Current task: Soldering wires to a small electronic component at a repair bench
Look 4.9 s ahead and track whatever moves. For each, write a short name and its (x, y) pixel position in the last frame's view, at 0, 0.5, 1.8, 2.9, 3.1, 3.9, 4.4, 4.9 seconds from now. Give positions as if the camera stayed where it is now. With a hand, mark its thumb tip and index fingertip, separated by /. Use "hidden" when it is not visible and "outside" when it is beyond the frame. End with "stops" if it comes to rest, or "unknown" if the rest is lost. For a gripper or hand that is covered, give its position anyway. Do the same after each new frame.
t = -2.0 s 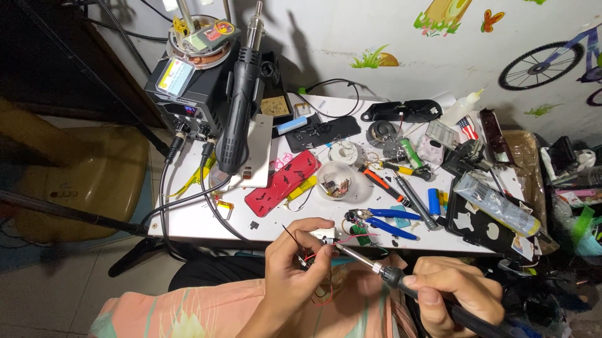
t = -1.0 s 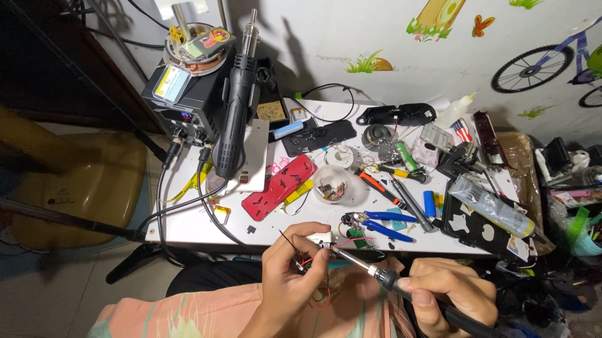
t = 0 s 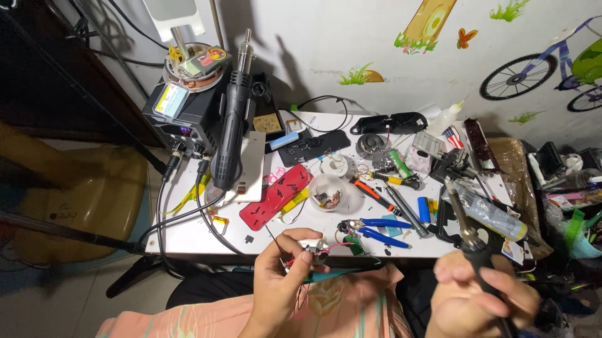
black soldering iron: (477, 253) (435, 233) (350, 223) (346, 204) (341, 202) (342, 199) (353, 198) (355, 201)
white round component with wires and green board: (311, 247) (310, 247) (322, 264) (319, 237) (312, 230) (317, 224) (322, 225) (323, 224)
left hand: (308, 252)/(304, 263) (306, 252)/(303, 262) (309, 253)/(306, 266) (298, 256)/(298, 247) (301, 250)/(302, 249) (313, 238)/(310, 239) (320, 238)/(312, 247) (322, 237)/(318, 242)
right hand: (501, 309)/(493, 280) (435, 279)/(433, 261) (339, 274)/(362, 252) (326, 248)/(348, 232) (319, 244)/(336, 228) (327, 236)/(337, 221) (332, 238)/(346, 222) (336, 238)/(346, 224)

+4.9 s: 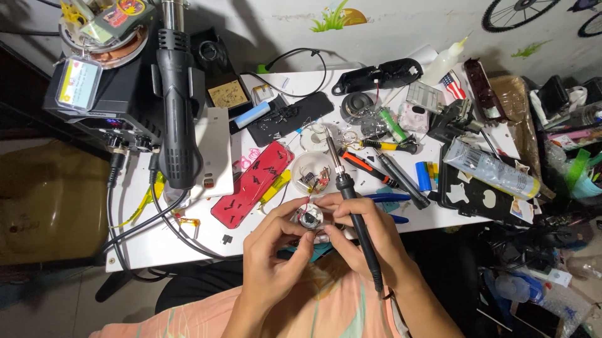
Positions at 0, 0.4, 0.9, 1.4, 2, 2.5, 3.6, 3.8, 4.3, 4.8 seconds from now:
black soldering iron: (345, 184) (343, 188) (338, 190) (340, 190) (379, 254) (366, 270) (360, 267) stops
left hand: (310, 233)/(306, 239) (310, 231)/(308, 235) (310, 235)/(297, 247) (306, 236)/(295, 246) (303, 238)/(296, 248) (304, 234)/(297, 243) stops
right hand: (327, 230)/(337, 214) (329, 229)/(336, 216) (316, 230)/(333, 221) (316, 233)/(333, 219) (404, 284)/(392, 257) (382, 278)/(375, 275) (376, 280)/(369, 275) stops

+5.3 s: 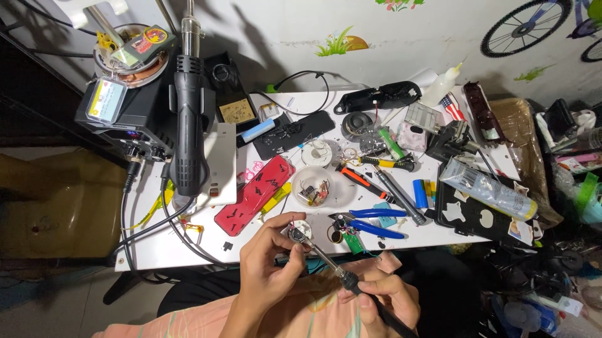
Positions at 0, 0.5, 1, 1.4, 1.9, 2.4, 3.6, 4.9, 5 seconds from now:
black soldering iron: (350, 281) (375, 280) (374, 272) (380, 271) (406, 293) (439, 306) (436, 238) (377, 248) (372, 250)
white round component with wires and green board: (299, 231) (299, 231) (299, 231) (299, 231) (298, 236) (295, 243) (290, 231) (290, 242) (289, 245)
left hand: (298, 243)/(291, 253) (299, 244)/(292, 253) (299, 243)/(291, 254) (298, 243)/(291, 254) (298, 246)/(289, 256) (297, 247)/(289, 259) (293, 234)/(286, 249) (291, 248)/(284, 254) (289, 252)/(282, 258)
right hand: (365, 294)/(361, 288) (388, 296)/(387, 290) (386, 291)/(385, 280) (392, 287)/(391, 281) (421, 314)/(417, 302) (455, 331)/(450, 312) (422, 254)/(408, 237) (362, 243)/(357, 222) (358, 249)/(348, 225)

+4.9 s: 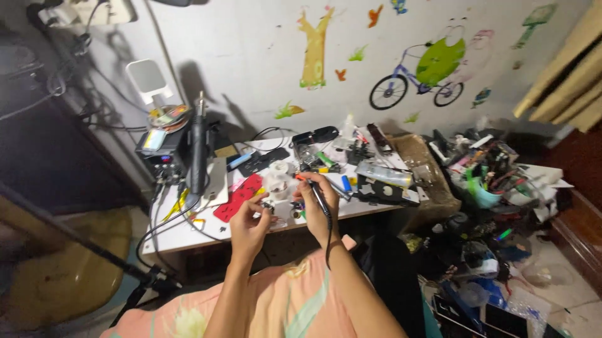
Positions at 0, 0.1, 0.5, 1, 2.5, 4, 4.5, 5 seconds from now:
black soldering iron: (312, 185) (309, 185) (279, 188) (286, 184) (394, 188) (376, 192) (316, 167) (305, 166)
white round component with wires and green board: (266, 206) (266, 205) (263, 205) (269, 203) (352, 223) (342, 226) (293, 193) (283, 188)
left hand: (268, 210)/(263, 214) (266, 209)/(262, 214) (262, 209)/(259, 215) (269, 214)/(269, 218) (295, 249)/(276, 234) (303, 249)/(294, 245) (255, 218)/(240, 197) (251, 219)/(236, 194)
right hand: (302, 180)/(300, 175) (300, 181)/(295, 176) (268, 212)/(277, 202) (278, 211)/(292, 205) (356, 241)/(388, 227) (349, 242)/(373, 226) (300, 205)/(317, 196) (291, 197)/(306, 191)

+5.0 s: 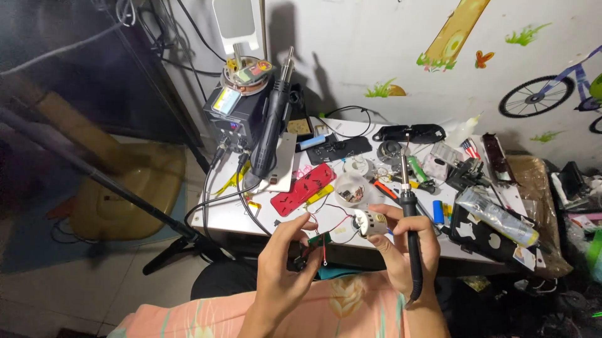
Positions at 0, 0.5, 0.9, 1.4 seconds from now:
black soldering iron: (408, 200) (414, 207) (416, 217) (433, 207)
white round component with wires and green board: (370, 223) (374, 227) (374, 237) (386, 223)
left hand: (317, 249)/(309, 216) (316, 249)/(302, 212) (313, 246)/(293, 212) (308, 263)/(301, 216)
right hand: (375, 236)/(398, 234) (378, 241)/(403, 243) (378, 253)/(405, 254) (392, 242)/(422, 242)

